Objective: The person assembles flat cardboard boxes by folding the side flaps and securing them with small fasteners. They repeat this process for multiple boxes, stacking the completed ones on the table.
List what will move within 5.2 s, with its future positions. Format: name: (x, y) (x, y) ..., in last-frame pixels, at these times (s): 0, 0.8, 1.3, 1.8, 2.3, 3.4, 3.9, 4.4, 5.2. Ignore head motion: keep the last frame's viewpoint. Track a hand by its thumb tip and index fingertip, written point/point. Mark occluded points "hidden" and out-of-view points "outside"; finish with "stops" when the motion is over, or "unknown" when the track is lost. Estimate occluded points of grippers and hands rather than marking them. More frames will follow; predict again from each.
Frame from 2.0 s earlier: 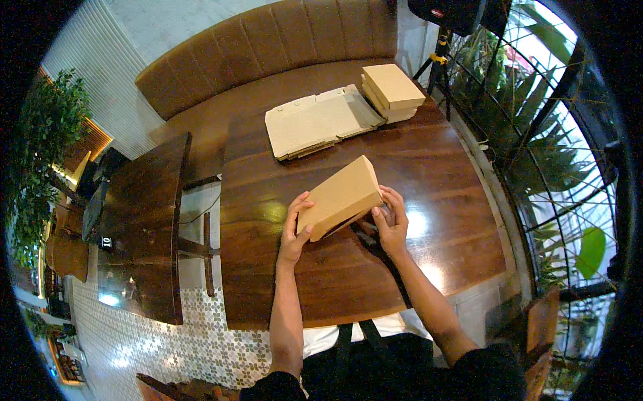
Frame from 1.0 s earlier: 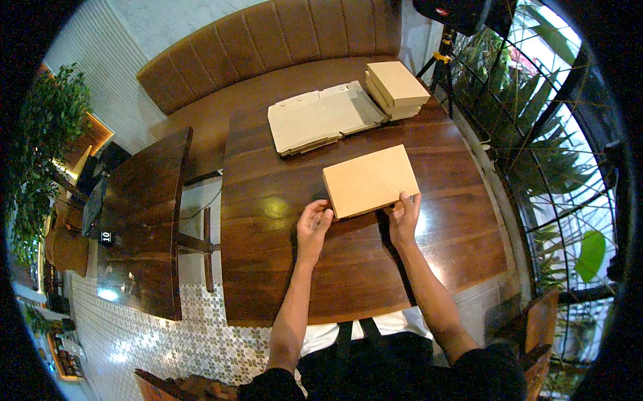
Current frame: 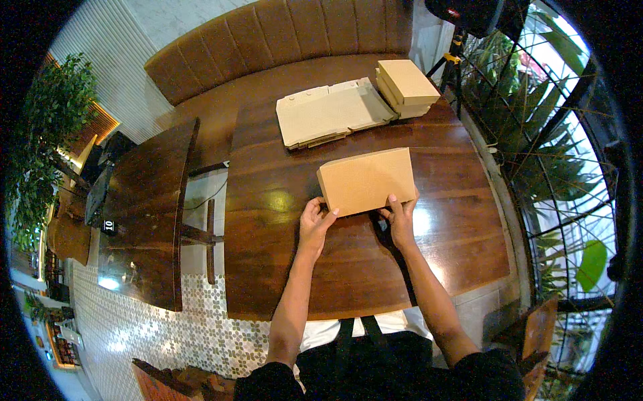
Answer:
folded brown cardboard box: (368, 182) (369, 182) (369, 182) (372, 181) (369, 180) (345, 223) (344, 230) (344, 233) (330, 233)
left hand: (337, 209)/(328, 198) (334, 209)/(330, 201) (334, 209)/(328, 199) (339, 212)/(329, 197) (339, 215)/(328, 200) (357, 233)/(331, 209) (355, 241)/(344, 226) (353, 246)/(352, 235) (350, 251)/(325, 221)
right hand: (392, 194)/(406, 183) (394, 194)/(409, 181) (393, 195)/(409, 180) (389, 198)/(407, 184) (397, 190)/(400, 185) (372, 234)/(368, 205) (365, 241)/(374, 205) (370, 238)/(374, 208) (349, 269)/(341, 217)

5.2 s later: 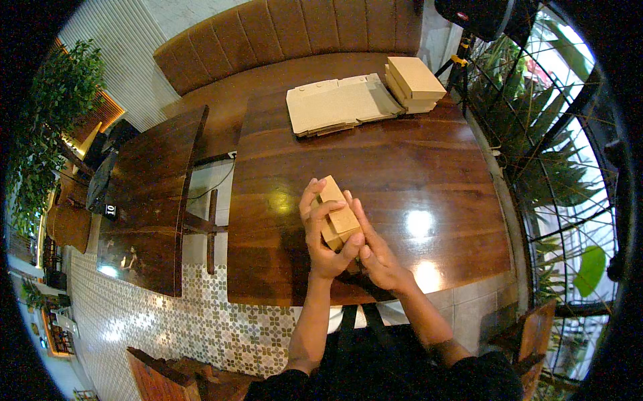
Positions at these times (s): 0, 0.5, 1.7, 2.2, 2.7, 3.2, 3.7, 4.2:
folded brown cardboard box: (339, 216) (313, 220) (419, 70) stops
left hand: (359, 233)/(335, 202) (265, 227)/(263, 209) (348, 207)/(346, 198) stops
right hand: (357, 249)/(350, 200) (348, 243)/(349, 214) (436, 70)/(455, 78) (316, 136)/(315, 128) (314, 126)/(317, 124) (321, 105)/(319, 101) (325, 110)/(324, 105) (325, 127)/(323, 126)

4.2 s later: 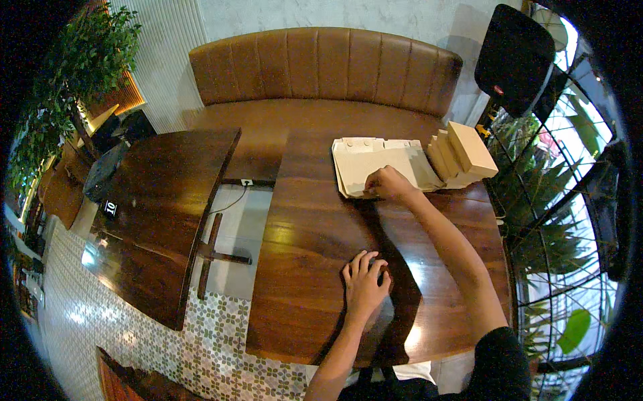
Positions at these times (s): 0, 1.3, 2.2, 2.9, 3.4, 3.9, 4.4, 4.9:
flat die-cut cardboard box blank: (384, 165) (385, 160) (383, 163) (384, 163) (379, 156) (414, 130) (456, 106) (403, 257)
left hand: (386, 273)/(384, 264) (387, 273)/(384, 263) (353, 205)/(353, 189) (357, 211)/(352, 191) (358, 210)/(352, 193) (358, 209)/(353, 193) (359, 212)/(354, 190) (337, 229)/(335, 217)
right hand: (370, 189)/(367, 187) (367, 173)/(368, 166) (362, 182)/(364, 181) (367, 174)/(369, 174) (389, 148)/(390, 152) (436, 110)/(434, 111) (495, 81)/(488, 76) (360, 294)/(360, 282)

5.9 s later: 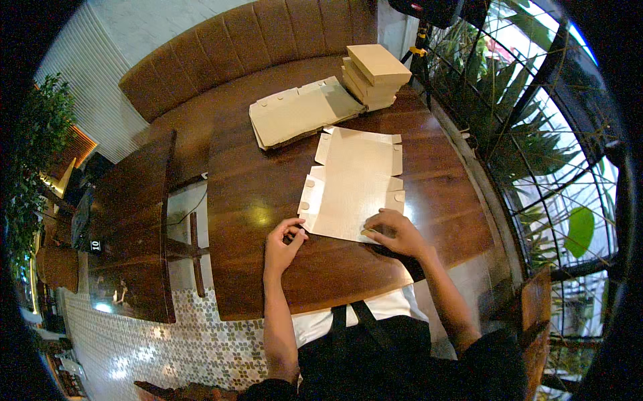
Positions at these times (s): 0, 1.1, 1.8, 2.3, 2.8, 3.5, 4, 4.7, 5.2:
flat die-cut cardboard box blank: (354, 183) (339, 178) (333, 177) (330, 178) stops
left hand: (302, 230)/(302, 219) (317, 237)/(313, 230) (313, 227)/(301, 217) (310, 227)/(295, 215) (308, 225)/(292, 216) (304, 224)/(292, 219) (305, 225)/(293, 218) (307, 224)/(295, 216) (309, 223)/(302, 215)
right hand: (371, 235)/(369, 226) (349, 236)/(347, 227) (327, 224)/(329, 221) (320, 230)/(319, 221) (319, 231)/(316, 220) (315, 232)/(313, 219) (313, 229)/(310, 219) (316, 231)/(312, 223) (319, 231)/(316, 227)

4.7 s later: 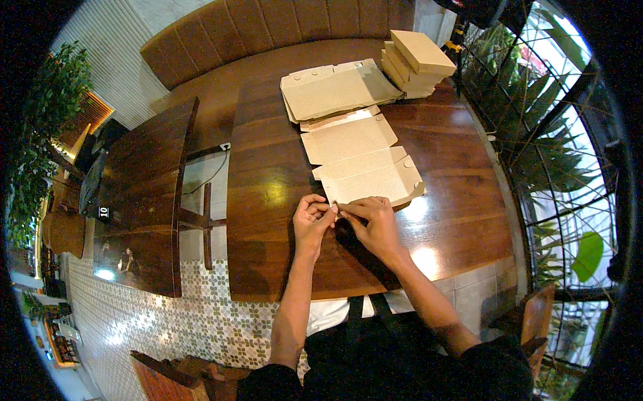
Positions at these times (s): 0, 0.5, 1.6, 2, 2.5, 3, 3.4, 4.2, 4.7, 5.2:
flat die-cut cardboard box blank: (361, 159) (360, 158) (347, 165) (346, 168) (334, 176) (331, 180) stops
left hand: (335, 207)/(324, 198) (337, 207)/(330, 197) (420, 190)/(393, 188) (406, 202)/(383, 197) (395, 198)/(381, 191) (383, 215)/(374, 213) (368, 215)/(363, 215) (371, 224)/(365, 216) stops
right hand: (346, 216)/(343, 207) (349, 216)/(345, 212) (399, 206)/(407, 196) (394, 214)/(411, 201) (398, 219)/(409, 208) (389, 207)/(390, 208) (379, 216)/(378, 211) (380, 216)/(386, 207) (378, 218)/(387, 211) (378, 221)/(384, 213)

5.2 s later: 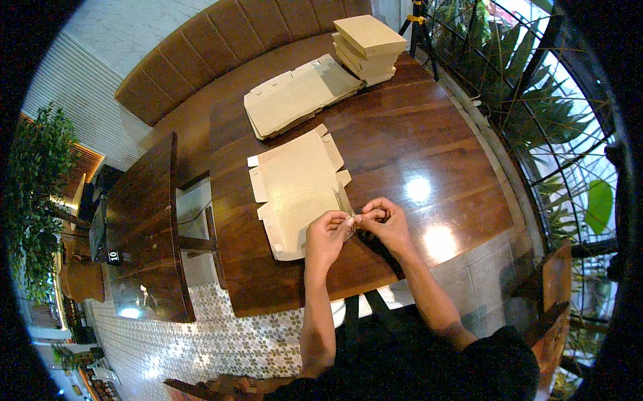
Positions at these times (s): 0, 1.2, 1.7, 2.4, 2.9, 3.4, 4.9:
flat die-cut cardboard box blank: (300, 190) (345, 192) (361, 199) (348, 199) (346, 196) (347, 213) (366, 240)
left hand: (351, 219)/(348, 216) (333, 255)/(330, 252) (300, 199)/(289, 188) (312, 237)/(301, 243) (304, 190)/(302, 194) (269, 189)/(266, 181) (363, 170)/(359, 166)
right hand: (357, 219)/(363, 210) (415, 185)/(419, 182) (415, 190)/(417, 186) (412, 188)/(415, 182) (384, 166)/(392, 160) (382, 172)/(381, 159) (376, 169)/(381, 162)

